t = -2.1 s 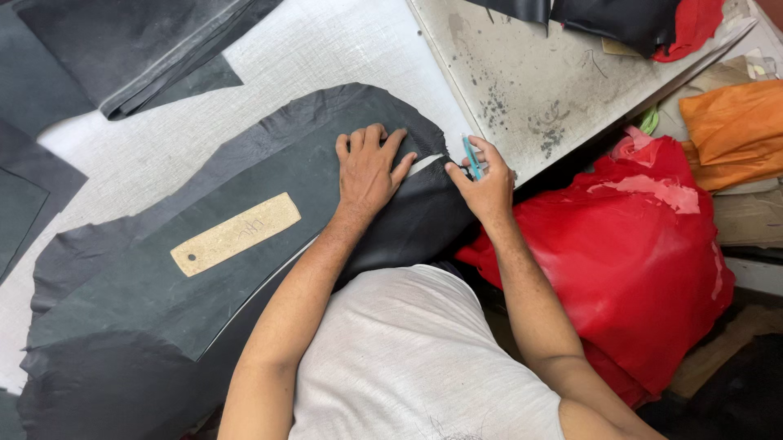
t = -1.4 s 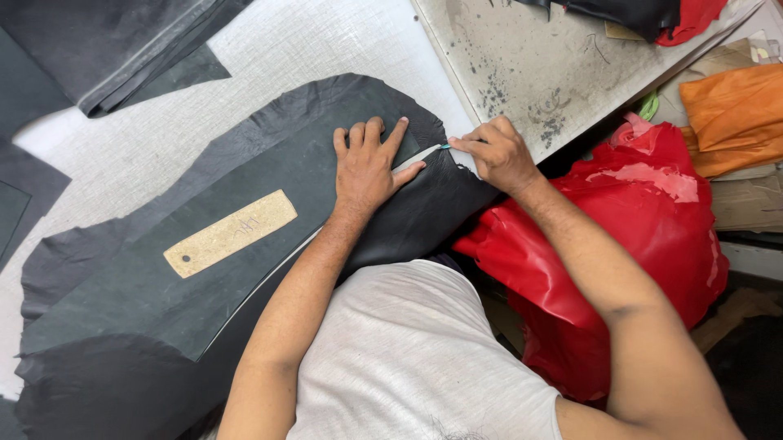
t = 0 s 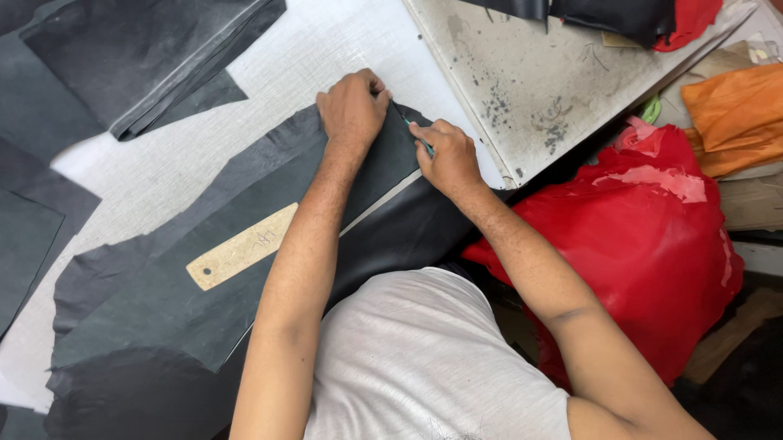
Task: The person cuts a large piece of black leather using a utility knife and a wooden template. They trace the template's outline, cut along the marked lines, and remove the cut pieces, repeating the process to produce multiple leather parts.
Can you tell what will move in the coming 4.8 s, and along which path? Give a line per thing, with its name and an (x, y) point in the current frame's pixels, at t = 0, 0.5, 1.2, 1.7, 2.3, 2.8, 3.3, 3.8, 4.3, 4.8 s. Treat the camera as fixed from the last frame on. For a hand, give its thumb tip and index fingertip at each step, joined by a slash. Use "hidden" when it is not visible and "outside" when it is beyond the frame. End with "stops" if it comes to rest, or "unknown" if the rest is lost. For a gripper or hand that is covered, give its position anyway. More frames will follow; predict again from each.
teal utility knife: (421, 138) (430, 157) (482, 129) (427, 120) (522, 91) (399, 189) (258, 255) (111, 391) (116, 382) (120, 369)
small rectangular black leather offcut: hidden hidden (436, 131) (390, 148) (471, 141) (438, 9) stops
left hand: (389, 95)/(380, 95) (401, 106)/(386, 93) (433, 114)/(425, 98) (433, 221)/(430, 193) (407, 262)/(419, 250) (182, 366)/(166, 361) (199, 340)/(165, 343) (196, 341)/(161, 349) (193, 342)/(161, 347) (141, 354)/(128, 360)
right hand: (419, 145)/(413, 127) (429, 162)/(420, 147) (445, 139)/(462, 106) (409, 132)/(417, 115) (491, 109)/(500, 103) (397, 200)/(391, 182) (284, 246)/(262, 231) (151, 346)/(129, 355) (149, 343)/(134, 350) (156, 327)/(142, 338)

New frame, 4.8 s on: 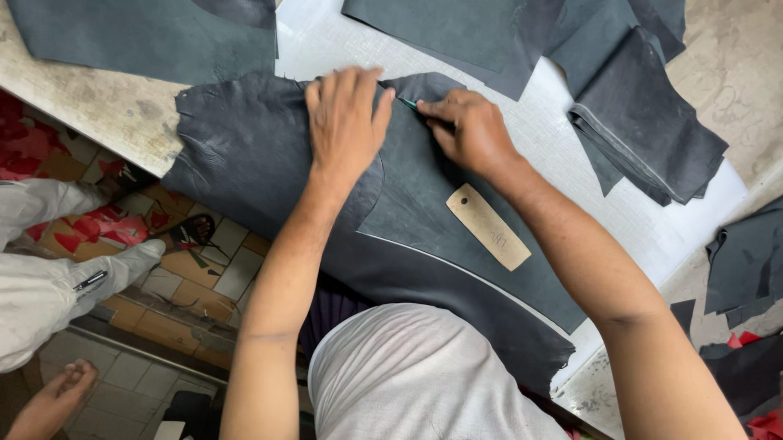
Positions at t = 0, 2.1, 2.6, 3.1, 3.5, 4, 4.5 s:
teal utility knife: (415, 105) (526, 190) (571, 233) (592, 271) (629, 313) (688, 366) (688, 366)
long black leather edge strip: hidden (457, 125) (457, 125) (457, 125) (457, 125) (576, 282) outside
right hand: (434, 126)/(422, 109) (535, 197)/(523, 181) (571, 238)/(563, 228) (584, 282)/(578, 266) (622, 317)/(621, 310) (566, 316)/(608, 295) unknown

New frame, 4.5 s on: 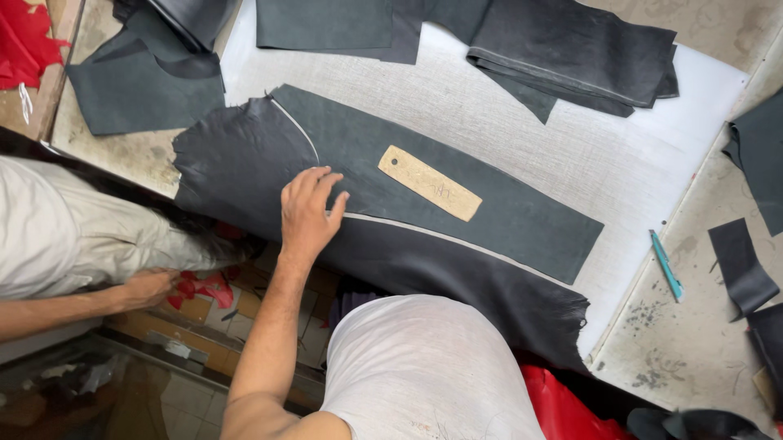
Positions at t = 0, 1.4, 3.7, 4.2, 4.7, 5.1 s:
long grey-green leather pattern panel: (428, 183) (423, 219) hidden hidden hidden hidden
grey-green backed leather panel with white markings: hidden hidden (626, 2) (595, 2) (542, 83) (507, 138)
left hand: (350, 194)/(343, 173) (365, 150)/(363, 124) outside outside unknown

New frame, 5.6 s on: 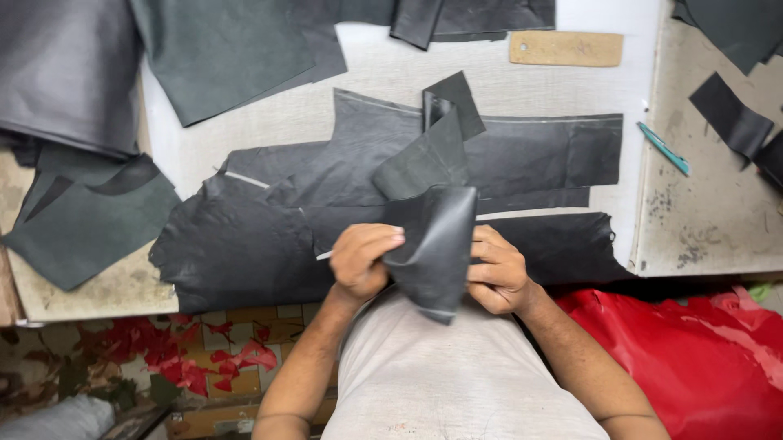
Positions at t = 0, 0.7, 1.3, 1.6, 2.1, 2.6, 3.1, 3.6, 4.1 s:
black leather panel with white edge markings: (483, 159) (483, 159) (483, 159) (483, 159) (483, 159) (483, 159) (483, 159) (504, 157) (488, 156)
grey-green backed leather panel with white markings: (431, 251) (272, 263) (403, 243) (410, 302) (470, 194) (451, 160) (466, 150) (530, 154) (476, 156)
small dark leather pieces with orange mark: (434, 141) (544, 27) (495, 14) stops
left hand: (399, 241)/(397, 236) (228, 277)/(213, 262) (380, 263)/(379, 258) (333, 314)/(339, 309) (329, 217)/(341, 190) (316, 216)/(316, 205) (321, 182)/(287, 168) (316, 176)/(293, 172) (316, 167)/(305, 166)
right hand: (459, 273)/(448, 274) (567, 35)/(575, 17) (407, 278)/(392, 191) (398, 269)/(387, 244) (549, 160)/(551, 147) (526, 197)/(540, 167) (540, 193)/(554, 164) (562, 203)/(571, 185) (635, 231)/(652, 203)

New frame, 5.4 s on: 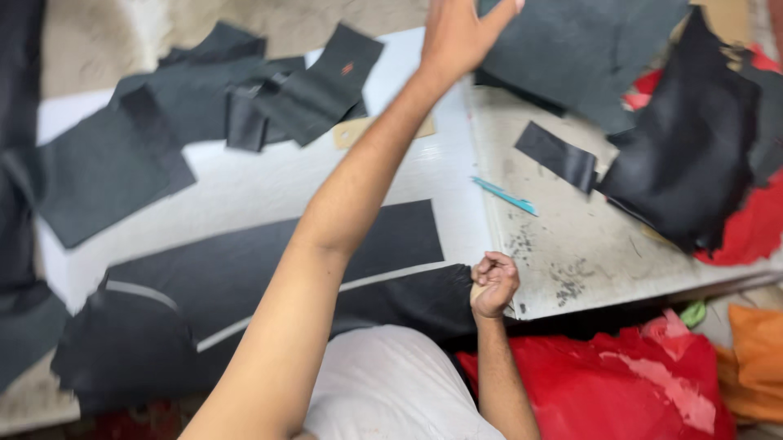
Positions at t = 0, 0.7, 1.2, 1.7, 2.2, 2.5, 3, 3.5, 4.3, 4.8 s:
teal utility knife: (505, 196) (505, 196) (505, 196) (505, 196) (505, 196) (505, 196) (473, 174) (197, 255) (125, 298) (141, 294)
long plain black leather panel: (263, 269) (263, 269) (257, 257) (258, 254) (275, 247) stops
grey-green backed leather panel with white markings: (575, 49) (468, 56) stops
left hand: (514, 2)/outside (108, 322)/(102, 313) (120, 273)/(112, 271) (83, 273)/(88, 261) (69, 317)/(57, 310) (111, 284)/(103, 291) (96, 288)/(78, 293) (112, 298)/(93, 304) (124, 296)/(106, 301) (109, 300)/(98, 298)
right hand: (514, 270)/(490, 257) (407, 209)/(415, 195) (389, 203)/(400, 191) (406, 197)/(406, 188) (413, 189)/(413, 177) (423, 183)/(419, 167) (470, 198)/(465, 182) (189, 271)/(183, 262) (122, 306)/(97, 304) (139, 303)/(123, 303)

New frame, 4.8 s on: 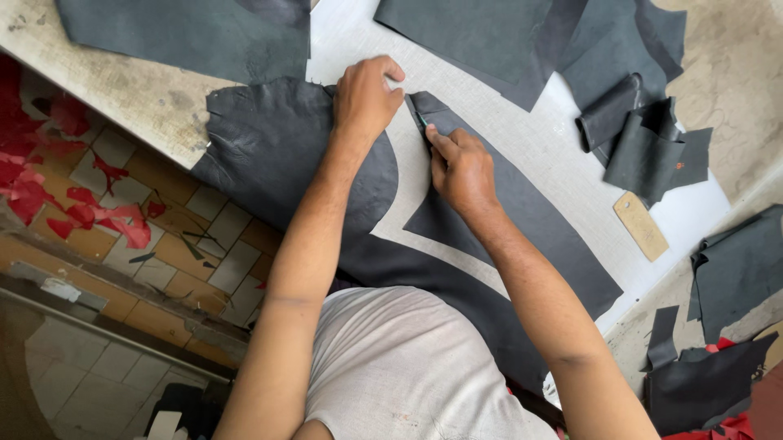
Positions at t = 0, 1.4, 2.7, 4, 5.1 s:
teal utility knife: (423, 122) (448, 167) (644, 389) (631, 414) (631, 414)
large black leather hide: (373, 260) (373, 260) (373, 260) (369, 269) (469, 235)
long plain black leather panel: (511, 214) (511, 214) (599, 304) (537, 12) hidden
left hand: (399, 89)/(397, 75) (401, 60)/(392, 61) (592, 339)/(574, 318) (399, 181)/(410, 139) (573, 26)/outside
right hand: (436, 147)/(428, 130) (431, 194)/(434, 175) (609, 363)/(617, 367) (583, 321)/(601, 306) (614, 300)/(636, 303)

